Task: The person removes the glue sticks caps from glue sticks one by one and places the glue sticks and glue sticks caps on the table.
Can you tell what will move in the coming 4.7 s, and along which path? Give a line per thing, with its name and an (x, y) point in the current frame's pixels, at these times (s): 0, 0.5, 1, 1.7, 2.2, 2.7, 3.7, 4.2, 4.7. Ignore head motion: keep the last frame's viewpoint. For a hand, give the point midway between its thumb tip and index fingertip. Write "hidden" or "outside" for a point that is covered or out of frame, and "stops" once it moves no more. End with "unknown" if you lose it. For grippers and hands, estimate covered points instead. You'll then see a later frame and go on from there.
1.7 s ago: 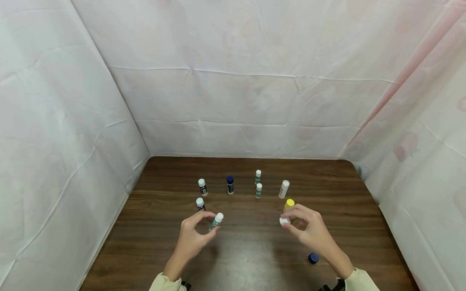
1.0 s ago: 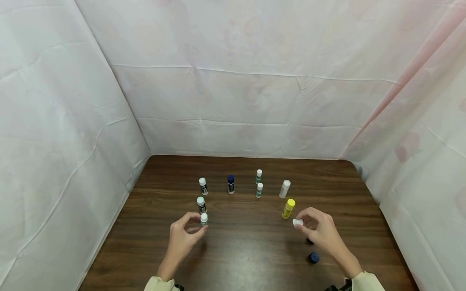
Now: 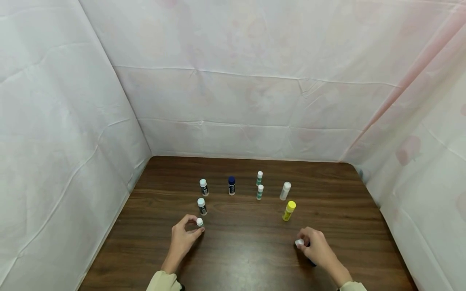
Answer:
left hand: (198, 228) (198, 230) (197, 228) (205, 220) (226, 218) (242, 218) (269, 214) (280, 213) (287, 212)
right hand: (298, 246) (299, 251) (299, 250) (305, 236) (301, 225) (297, 221) (292, 213) (290, 210) (289, 208)

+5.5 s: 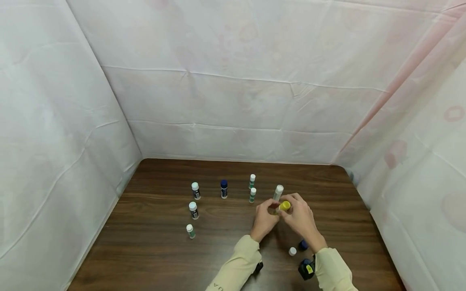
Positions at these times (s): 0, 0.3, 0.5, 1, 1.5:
yellow glue stick: (280, 210) (276, 209) (272, 209) (268, 211) hidden

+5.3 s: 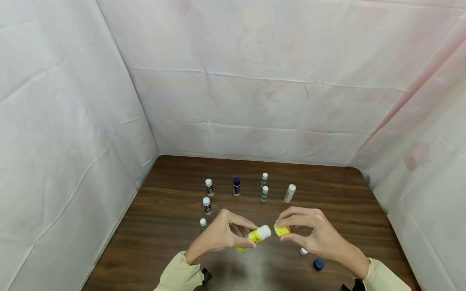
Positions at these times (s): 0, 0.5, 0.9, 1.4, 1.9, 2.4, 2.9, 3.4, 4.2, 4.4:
yellow glue stick: (255, 237) (249, 235) (244, 235) (226, 235) (219, 235) (208, 235) (202, 238) stops
yellow cap: (282, 230) (285, 229) (291, 225) (299, 222) (306, 220) (314, 219) (311, 226) (302, 232) (299, 235) (299, 235)
left hand: (257, 241) (251, 239) (245, 241) (227, 240) (218, 239) (207, 239) (201, 242) (199, 243) (199, 242) (197, 239)
right hand: (280, 237) (282, 235) (287, 230) (296, 226) (304, 225) (311, 222) (309, 229) (300, 235) (297, 239) (297, 239)

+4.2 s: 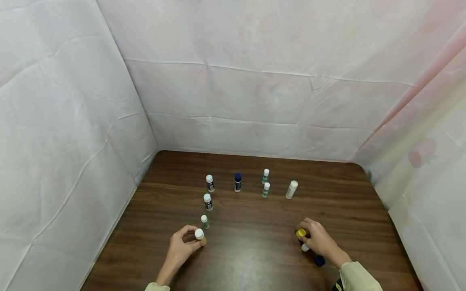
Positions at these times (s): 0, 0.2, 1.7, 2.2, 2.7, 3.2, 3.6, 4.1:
left hand: (200, 239) (198, 237) (238, 208) (251, 202) (256, 198) (260, 196) (262, 195) unknown
right hand: (298, 237) (299, 236) (294, 209) (288, 201) (282, 199) (275, 195) (269, 192) unknown

